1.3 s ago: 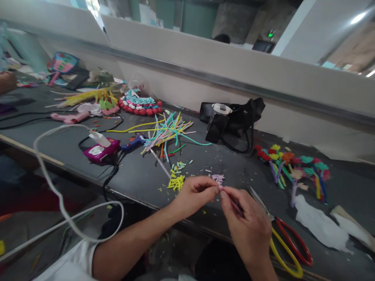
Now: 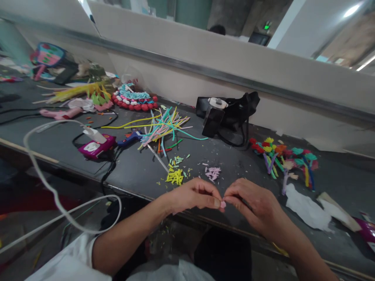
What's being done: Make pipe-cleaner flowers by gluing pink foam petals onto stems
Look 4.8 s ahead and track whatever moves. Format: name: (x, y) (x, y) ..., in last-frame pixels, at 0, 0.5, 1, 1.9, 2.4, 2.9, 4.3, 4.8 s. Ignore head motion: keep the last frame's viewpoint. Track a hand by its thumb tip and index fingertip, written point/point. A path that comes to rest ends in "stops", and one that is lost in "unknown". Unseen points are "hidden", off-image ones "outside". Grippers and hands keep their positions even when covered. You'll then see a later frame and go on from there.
short pink pipe cleaner: (220, 203) (210, 209) (200, 216) (214, 198) (189, 227) (220, 194) (196, 216) (224, 211)
long pink pipe cleaner: (224, 205) (251, 218) (286, 236) (286, 211) (274, 231) (228, 197) (229, 209) (229, 212)
left hand: (224, 205)/(224, 209) (221, 197)/(220, 202) (224, 191)/(220, 196) (221, 207)/(222, 211) (222, 194)/(220, 200) (225, 198)/(226, 200) (229, 213)/(225, 218) (231, 216)/(227, 222)
right hand: (228, 198)/(226, 203) (225, 195)/(224, 199) (229, 203)/(224, 200) (231, 202)/(228, 206) (226, 202)/(220, 198) (232, 203)/(228, 199) (229, 209)/(227, 214) (230, 209)/(228, 216)

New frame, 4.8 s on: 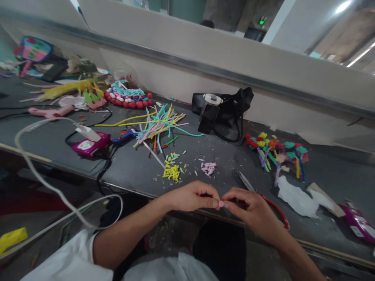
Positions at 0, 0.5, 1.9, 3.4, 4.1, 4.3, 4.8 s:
short pink pipe cleaner: (218, 203) (218, 203) (184, 212) (210, 183) (188, 196) (186, 201) (190, 197)
long pink pipe cleaner: (223, 204) (268, 203) (271, 214) (244, 228) (218, 185) (218, 190) (228, 188)
left hand: (225, 207)/(221, 212) (223, 207)/(218, 211) (217, 187)/(217, 194) (215, 186)/(216, 189) (210, 176)/(209, 179) (211, 175)/(208, 180) (207, 171)/(208, 176)
right hand: (224, 201)/(222, 207) (224, 199)/(222, 204) (223, 197)/(220, 197) (230, 191)/(227, 197) (225, 189)/(223, 197) (225, 197)/(223, 209) (236, 190)/(232, 198)

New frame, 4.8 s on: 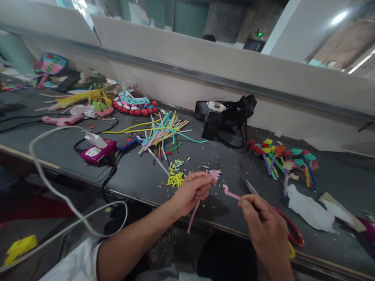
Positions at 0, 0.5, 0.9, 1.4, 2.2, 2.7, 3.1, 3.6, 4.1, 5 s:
short pink pipe cleaner: (197, 206) (193, 206) (193, 207) (192, 202) (188, 206) (183, 212) (195, 198) (207, 182) (174, 185) (176, 186)
long pink pipe cleaner: (236, 197) (226, 194) (218, 191) (230, 228) (229, 220) (228, 228) (231, 231) (222, 217) (226, 223) (241, 234)
left hand: (213, 179)/(215, 184) (218, 185)/(215, 188) (217, 186)/(213, 189) (208, 173)/(212, 182) (213, 176)/(211, 179) (212, 179)/(213, 180) (212, 180)/(213, 184) (211, 185)/(214, 182) (211, 189)/(213, 187) (211, 189)/(214, 190)
right hand: (245, 200)/(241, 209) (233, 198)/(230, 202) (216, 194)/(215, 190) (222, 185)/(219, 184) (217, 182)/(214, 180) (215, 183)/(210, 179) (216, 185)/(211, 182) (216, 185)/(212, 184) (217, 187)/(213, 189) (218, 192)/(214, 194)

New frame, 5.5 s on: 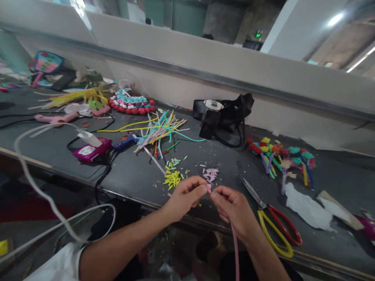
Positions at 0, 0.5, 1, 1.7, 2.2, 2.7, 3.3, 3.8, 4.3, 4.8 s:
short pink pipe cleaner: (172, 196) (207, 199) (171, 199) (194, 208) (209, 193) (210, 205) (210, 206) (190, 217) (177, 220) (179, 215)
long pink pipe cleaner: (235, 237) (240, 233) (214, 193) (220, 229) (231, 230) (244, 233) (215, 205) (210, 189) (212, 189) (227, 248)
left hand: (209, 186)/(208, 192) (214, 201)/(208, 204) (213, 194)/(210, 201) (209, 181)/(207, 185) (215, 193)/(212, 199) (216, 206)/(212, 211) (215, 207)/(207, 211) (211, 188)/(205, 191) (214, 187)/(207, 192) (211, 201)/(204, 203)
right hand: (210, 192)/(211, 200) (212, 194)/(213, 198) (216, 194)/(214, 199) (209, 190)/(210, 200) (211, 194)/(216, 203) (212, 201)/(215, 205) (214, 202)/(213, 207) (215, 197)/(207, 194) (217, 197)/(211, 194) (213, 203)/(206, 200)

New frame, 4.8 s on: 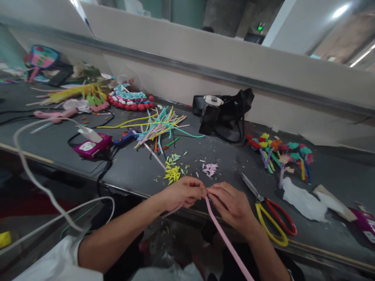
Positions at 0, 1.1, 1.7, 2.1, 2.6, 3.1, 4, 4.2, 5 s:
short pink pipe cleaner: (179, 207) (204, 188) (197, 209) (215, 219) (216, 223) (214, 220) (227, 226) stops
long pink pipe cleaner: (224, 237) (228, 236) (248, 264) (247, 250) (247, 244) (208, 197) (212, 248) (211, 249) (215, 248)
left hand: (210, 194)/(203, 196) (212, 188)/(209, 192) (210, 194)/(203, 196) (206, 197)/(202, 197) (210, 201)/(205, 201) (208, 198)/(205, 198) (207, 208)/(205, 202) (207, 210)/(205, 204) (210, 205)/(207, 200)
right hand: (212, 196)/(205, 193) (209, 193)/(206, 188) (211, 198)/(208, 201) (209, 198)/(207, 201) (207, 198)/(208, 203) (208, 197)/(207, 203) (204, 204)/(209, 211) (202, 206)/(209, 212) (205, 201)/(209, 206)

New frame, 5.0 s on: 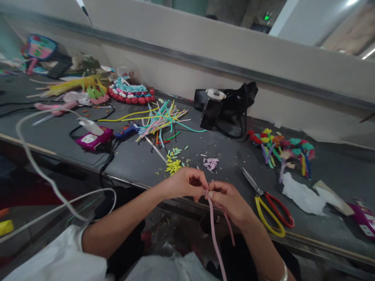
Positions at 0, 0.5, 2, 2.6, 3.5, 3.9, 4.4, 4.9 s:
short pink pipe cleaner: (226, 215) (223, 217) (228, 213) (185, 201) (184, 198) (186, 185) (191, 186) (192, 181)
long pink pipe cleaner: (214, 237) (219, 236) (219, 233) (213, 175) (211, 175) (240, 196) (227, 174) (222, 161)
red and yellow scissors: (263, 199) (263, 199) (263, 199) (263, 199) (263, 199) (263, 199) (262, 201) (301, 231)
left hand: (210, 196)/(207, 191) (208, 196)/(206, 190) (208, 190)/(208, 187) (214, 177)/(211, 176) (213, 175)/(209, 181) (204, 164)/(205, 167) (203, 160)/(202, 159) (199, 155)/(197, 153)
right hand: (205, 193)/(209, 198) (206, 194)/(209, 198) (208, 187)/(207, 195) (213, 179)/(209, 178) (212, 181)/(207, 178) (264, 188)/(266, 179) (265, 210)/(265, 197) (288, 232)/(275, 205)

